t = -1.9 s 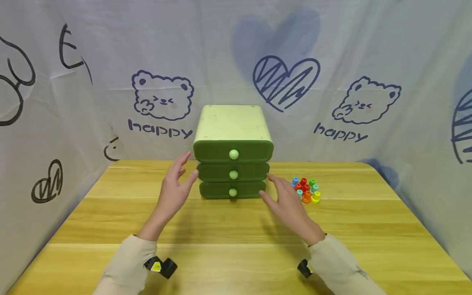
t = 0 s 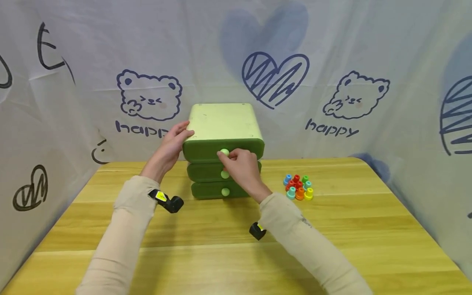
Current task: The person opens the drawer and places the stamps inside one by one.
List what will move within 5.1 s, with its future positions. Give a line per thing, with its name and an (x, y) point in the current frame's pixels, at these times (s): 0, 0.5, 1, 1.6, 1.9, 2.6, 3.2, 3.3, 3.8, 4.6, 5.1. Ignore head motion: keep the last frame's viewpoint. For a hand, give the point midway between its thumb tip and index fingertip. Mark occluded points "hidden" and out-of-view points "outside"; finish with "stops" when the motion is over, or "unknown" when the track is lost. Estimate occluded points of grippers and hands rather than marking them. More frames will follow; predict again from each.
green drawer with round knob: (224, 147) (223, 148) (224, 151) (224, 157) (224, 160) (224, 167) (224, 174) (224, 174) (223, 177) stops
right hand: (220, 158) (219, 158) (220, 163) (220, 169) (220, 173) (220, 184) (221, 193) (220, 194) (220, 198) (220, 201) (228, 208)

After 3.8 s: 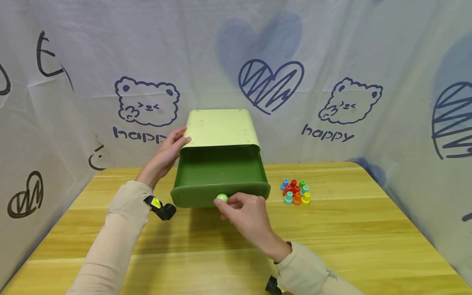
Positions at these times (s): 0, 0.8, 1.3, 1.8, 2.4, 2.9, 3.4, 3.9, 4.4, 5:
right hand: (217, 202) (217, 205) (225, 212) (240, 216) (259, 211) (277, 204) (296, 191) (300, 190) (299, 194) (301, 195)

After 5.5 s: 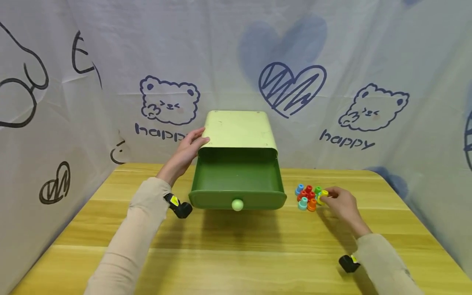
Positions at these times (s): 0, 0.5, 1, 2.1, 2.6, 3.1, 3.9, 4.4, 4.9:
yellow stamp: (322, 197) (310, 188) (301, 178) (289, 152) (266, 153) (244, 159) (228, 183) stops
right hand: (316, 192) (305, 185) (296, 178) (285, 153) (264, 154) (241, 159) (226, 180) stops

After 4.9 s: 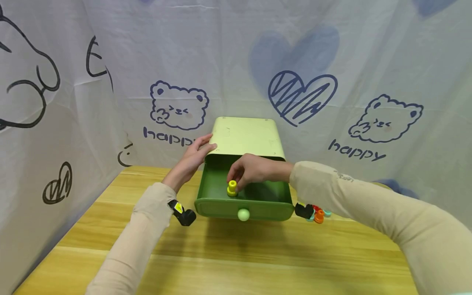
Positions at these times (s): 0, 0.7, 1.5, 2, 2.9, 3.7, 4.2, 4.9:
right hand: (231, 185) (243, 176) (276, 164) (295, 174) (313, 195) (316, 207) (315, 211) (314, 214)

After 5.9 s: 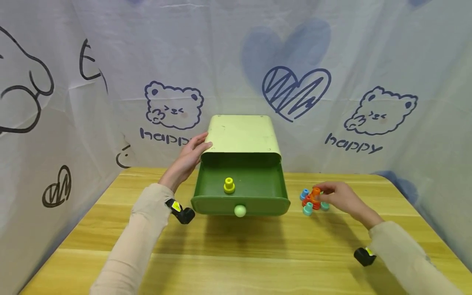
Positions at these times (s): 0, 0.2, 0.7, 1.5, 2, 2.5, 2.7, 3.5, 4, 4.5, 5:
orange stamp: (316, 195) (315, 190) (310, 186) (301, 173) (292, 163) (272, 169) (267, 169) (246, 180) (244, 181) (242, 185) (242, 185)
right hand: (308, 190) (308, 186) (304, 183) (296, 172) (289, 163) (269, 168) (263, 169) (243, 179) (242, 180) (241, 181) (245, 179)

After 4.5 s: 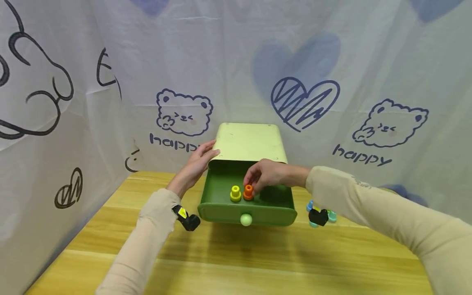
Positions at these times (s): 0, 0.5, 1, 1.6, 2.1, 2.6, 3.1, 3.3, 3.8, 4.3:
right hand: (248, 188) (252, 186) (261, 181) (286, 161) (292, 179) (302, 190) (306, 199) (308, 202) (310, 211) (311, 214)

